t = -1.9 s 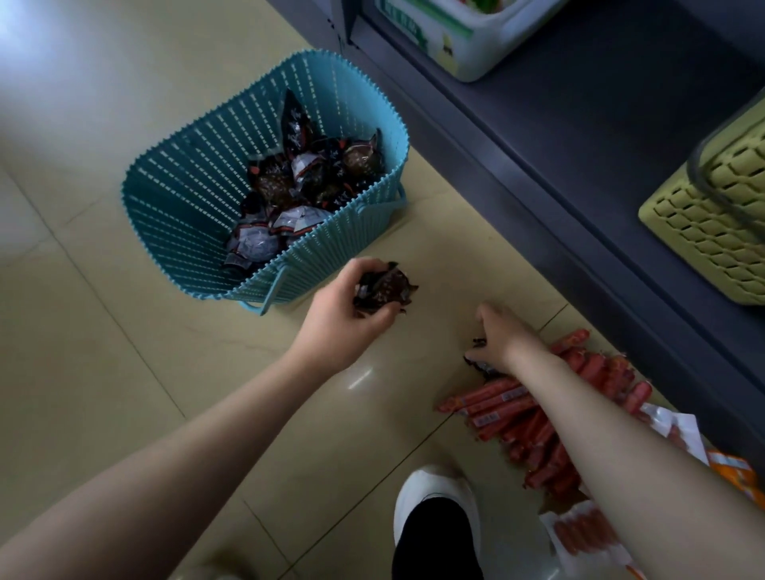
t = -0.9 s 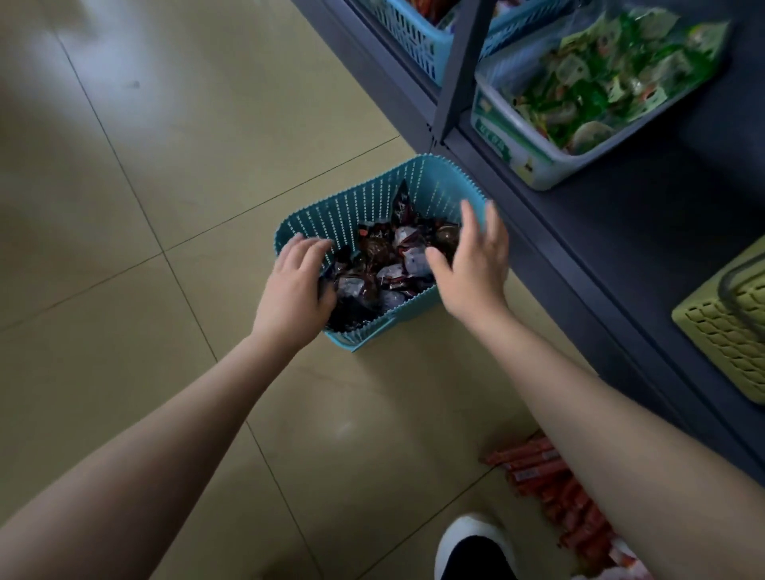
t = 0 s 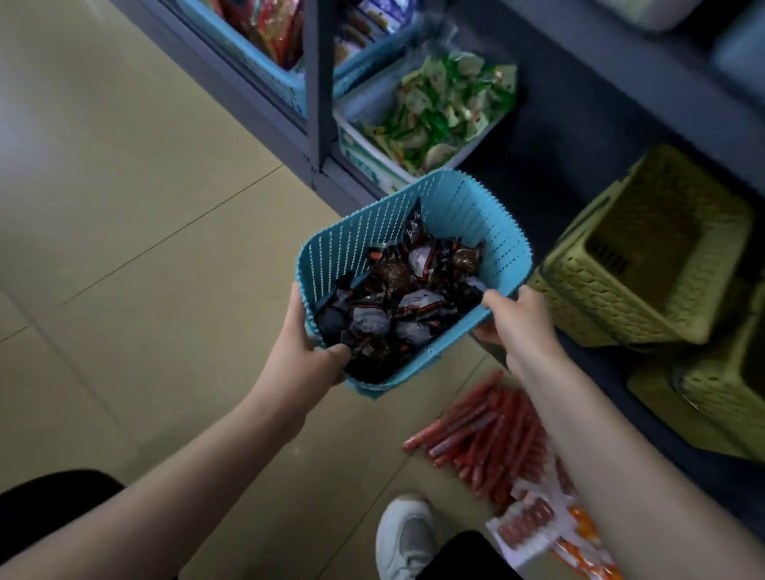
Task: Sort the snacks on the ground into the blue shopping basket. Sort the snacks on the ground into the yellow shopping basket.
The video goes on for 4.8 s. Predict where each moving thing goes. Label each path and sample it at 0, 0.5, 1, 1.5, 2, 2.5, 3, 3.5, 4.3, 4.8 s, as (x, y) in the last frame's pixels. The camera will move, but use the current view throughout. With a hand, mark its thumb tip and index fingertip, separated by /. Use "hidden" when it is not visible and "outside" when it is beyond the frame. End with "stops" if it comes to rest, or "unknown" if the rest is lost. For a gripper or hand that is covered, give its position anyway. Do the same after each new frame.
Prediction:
blue shopping basket: (409, 281) (453, 236) (522, 189) (530, 188) stops
yellow shopping basket: (646, 251) (646, 251) (644, 270) (603, 316) (417, 356) (351, 312) (315, 289) stops
bunch of red sausage sticks: hidden hidden hidden hidden hidden hidden (467, 423) (470, 416) (355, 292) (363, 304)
bunch of red sausage sticks: hidden hidden hidden hidden hidden hidden (498, 434) (501, 426) (422, 291) (388, 309)
left hand: (344, 354)/(333, 270) (392, 281)/(389, 266) (506, 237)/(465, 219) (545, 287)/(527, 277) (339, 310)/(347, 287) (289, 309)/(299, 275) (444, 407)/(450, 385) (459, 437)/(446, 410) (350, 312)/(349, 298) (362, 306)/(374, 293)
right hand: (484, 295)/(490, 293) (628, 281)/(613, 273) (607, 320)/(594, 292) (567, 372)/(531, 336) (545, 405)/(532, 405) (501, 402)/(496, 401) (513, 428)/(516, 428) (478, 422)/(523, 407) (406, 307)/(419, 289) (426, 328)/(421, 314)

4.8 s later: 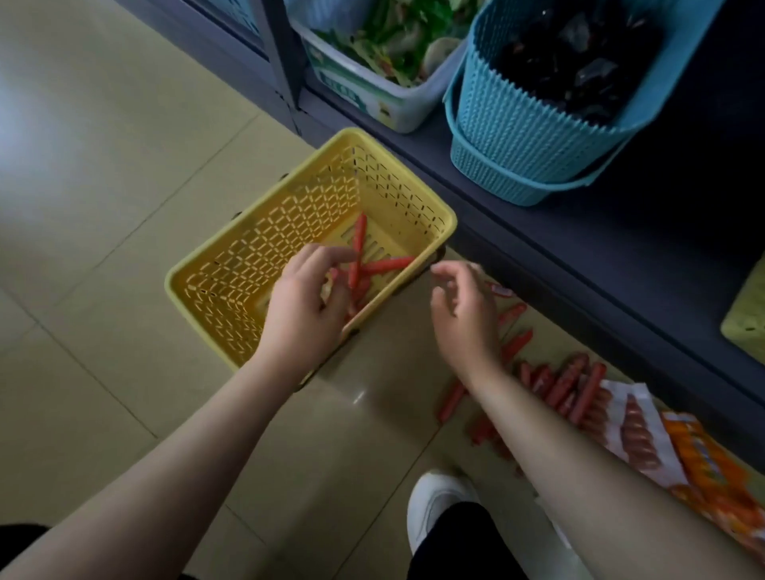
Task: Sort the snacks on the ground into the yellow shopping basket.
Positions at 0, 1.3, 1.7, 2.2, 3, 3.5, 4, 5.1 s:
bunch of red sausage sticks: (454, 397) (437, 345) (302, 280) (323, 248) (323, 248) (323, 248) (323, 248) hidden
bunch of red sausage sticks: hidden (528, 337) (391, 250) hidden hidden hidden hidden hidden
bunch of red sausage sticks: hidden hidden hidden (550, 430) (542, 391) (572, 407) (568, 410) (362, 280)
bunch of red sausage sticks: hidden hidden hidden (503, 385) (503, 385) (495, 379) (481, 368) (354, 220)
left hand: (341, 270)/(356, 251) (458, 349)/(446, 347) (328, 276)/(323, 276) (409, 286)/(415, 269) (508, 397)/(489, 375) (509, 404)/(480, 374) (482, 386)/(466, 369) (365, 275)/(367, 255)
right hand: (436, 287)/(428, 270) (513, 329)/(519, 319) (378, 236)/(393, 220) (525, 344)/(512, 339) (526, 391)/(565, 377) (552, 361)/(563, 366) (545, 369)/(556, 372) (506, 323)/(500, 320)

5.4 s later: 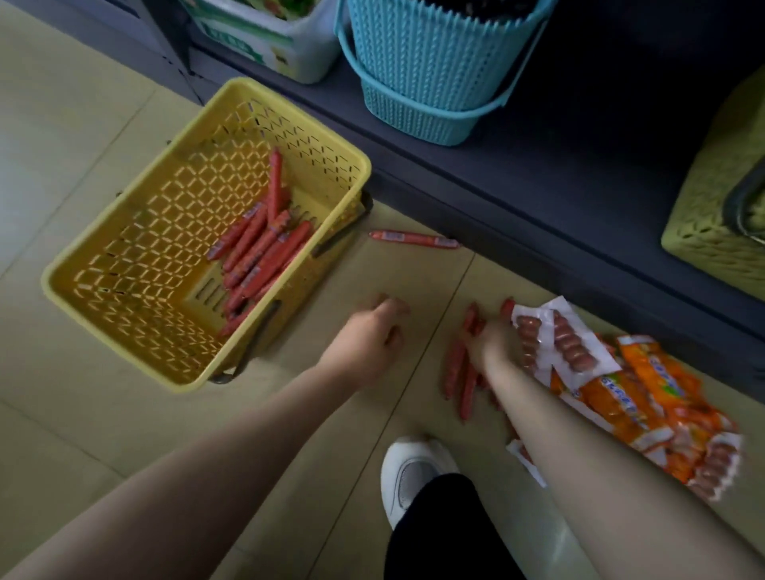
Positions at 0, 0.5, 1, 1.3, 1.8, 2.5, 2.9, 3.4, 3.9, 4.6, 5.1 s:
yellow shopping basket: (213, 233) (213, 233) (213, 233) (213, 233) (213, 233) (213, 233) (213, 233) (264, 239) (445, 306) (637, 136) (654, 63)
bunch of red sausage sticks: (463, 362) (444, 341) (431, 333) (445, 321) (411, 263) (267, 191) (235, 276) hidden hidden hidden hidden
red sausage stick: (414, 239) (414, 239) (414, 239) (414, 239) (425, 242) (266, 155) hidden hidden hidden hidden hidden
bunch of red sausage sticks: hidden hidden (505, 360) (505, 360) (488, 334) (410, 266) (254, 218) hidden hidden hidden hidden
left hand: (394, 329)/(406, 309) (463, 363)/(454, 331) (442, 347)/(440, 337) (443, 335)/(441, 315) (412, 256)/(411, 241) (276, 205)/(255, 157) (195, 252)/(202, 235) (125, 253)/(98, 203) (333, 318)/(351, 278) (532, 81)/(513, 59) (491, 111)/outside
right hand: (470, 313)/(485, 329) (438, 315)/(440, 309) (517, 365)/(517, 335) (547, 349)/(545, 332) (482, 354)/(516, 311) (386, 217)/(387, 218) (216, 181)/(246, 193) (315, 243)/(317, 233) (570, 279)/(575, 260) (634, 348)/(618, 308) (676, 126)/(707, 84)

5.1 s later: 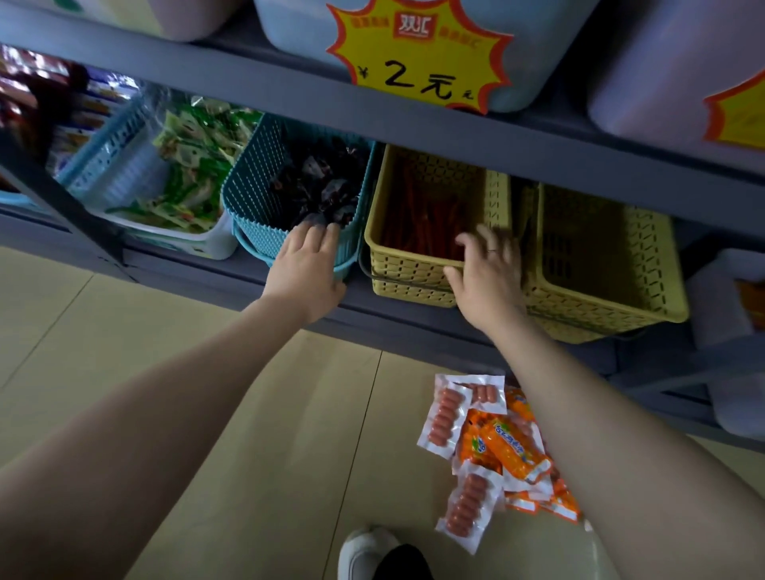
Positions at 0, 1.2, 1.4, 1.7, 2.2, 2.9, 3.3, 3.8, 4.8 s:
yellow shopping basket: (436, 225) (437, 266) stops
yellow shopping basket: (600, 263) (384, 472) (334, 446) (313, 433) (281, 398) stops
orange and white mini sausage pack: (470, 506) (470, 506) (470, 506) (470, 506) (470, 506) (447, 531) (444, 477) (402, 396) (288, 403)
orange and white mini sausage pack: (478, 393) (478, 393) (478, 393) (478, 393) (478, 393) (478, 393) (478, 393) (478, 393) (445, 385)
left hand: (341, 275)/(329, 215) (433, 466)/(369, 353) (326, 449)/(272, 374) (192, 462)/(193, 427) (265, 455)/(249, 389) (421, 473)/(427, 450) (454, 500)/(449, 456) (408, 395)/(403, 394) (360, 396)/(373, 372)
right hand: (450, 265)/(461, 238) (390, 398)/(385, 390) (270, 421)/(273, 383) (257, 433)/(263, 420) (442, 427)/(433, 441) (460, 494)/(461, 462) (442, 490)/(446, 459) (476, 452)/(494, 414) (452, 388)/(450, 384)

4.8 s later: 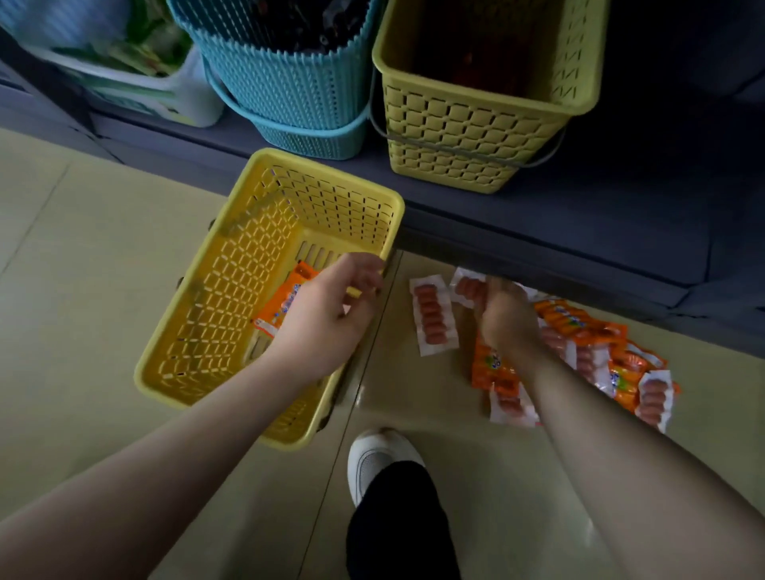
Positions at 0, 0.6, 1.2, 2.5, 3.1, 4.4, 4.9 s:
red sausage stick: hidden hidden hidden hidden hidden (494, 261) (530, 31)
orange and white mini sausage pack: (476, 289) (438, 273) (307, 300) (298, 309) hidden hidden hidden
orange and white mini sausage pack: (433, 315) (433, 300) (432, 284) (324, 285) hidden hidden hidden
orange and white mini sausage pack: (490, 361) (490, 361) (490, 361) (497, 341) (316, 268) (340, 321) hidden
orange and white mini sausage pack: hidden (554, 363) (554, 363) (556, 351) (372, 255) (323, 264) (323, 264)
left hand: (367, 289)/(384, 260) (444, 282)/(427, 262) (296, 303)/(280, 271) (498, 360)/(470, 333) (316, 266)/(298, 249) (481, 302)/(475, 306) (515, 81)/(494, 75)
right hand: (484, 293)/(482, 289) (454, 261)/(437, 269) (427, 271)/(424, 272) (564, 367)/(587, 342) (384, 281)/(381, 264) (472, 281)/(471, 280) (519, 332)/(544, 322)

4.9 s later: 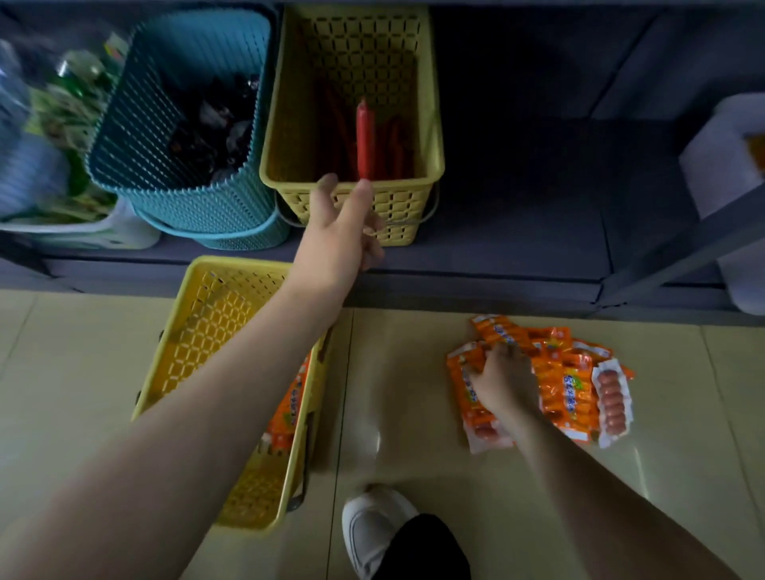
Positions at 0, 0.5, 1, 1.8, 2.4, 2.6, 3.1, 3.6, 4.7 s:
orange and white mini sausage pack: (472, 383) (419, 363) (391, 364) (279, 417) (279, 417) (279, 417) (279, 417) hidden hidden
orange and white mini sausage pack: (500, 335) (500, 335) (480, 338) (302, 326) (277, 340) stops
orange and white mini sausage pack: hidden hidden (446, 384) (446, 384) (439, 403) (441, 404) (398, 363) (237, 374) (286, 403)
orange and white mini sausage pack: hidden hidden hidden (433, 409) (467, 390) (490, 384) (459, 352) (275, 383) hidden
orange and white mini sausage pack: hidden hidden hidden hidden hidden hidden hidden (467, 398) (448, 386)
left hand: (362, 180)/(355, 172) (429, 367)/(419, 357) (400, 347)/(394, 349) (247, 364)/(249, 349) (430, 388)/(423, 363) (432, 395)/(417, 352) (406, 369)/(400, 354) (230, 349)/(231, 343) (452, 374)/(441, 378)
right hand: (470, 359)/(491, 343) (425, 361)/(419, 355) (469, 351)/(482, 340) (297, 342)/(305, 313) (460, 398)/(480, 357) (478, 388)/(484, 377) (457, 327)/(461, 324) (315, 338)/(316, 327) (460, 376)/(445, 366)

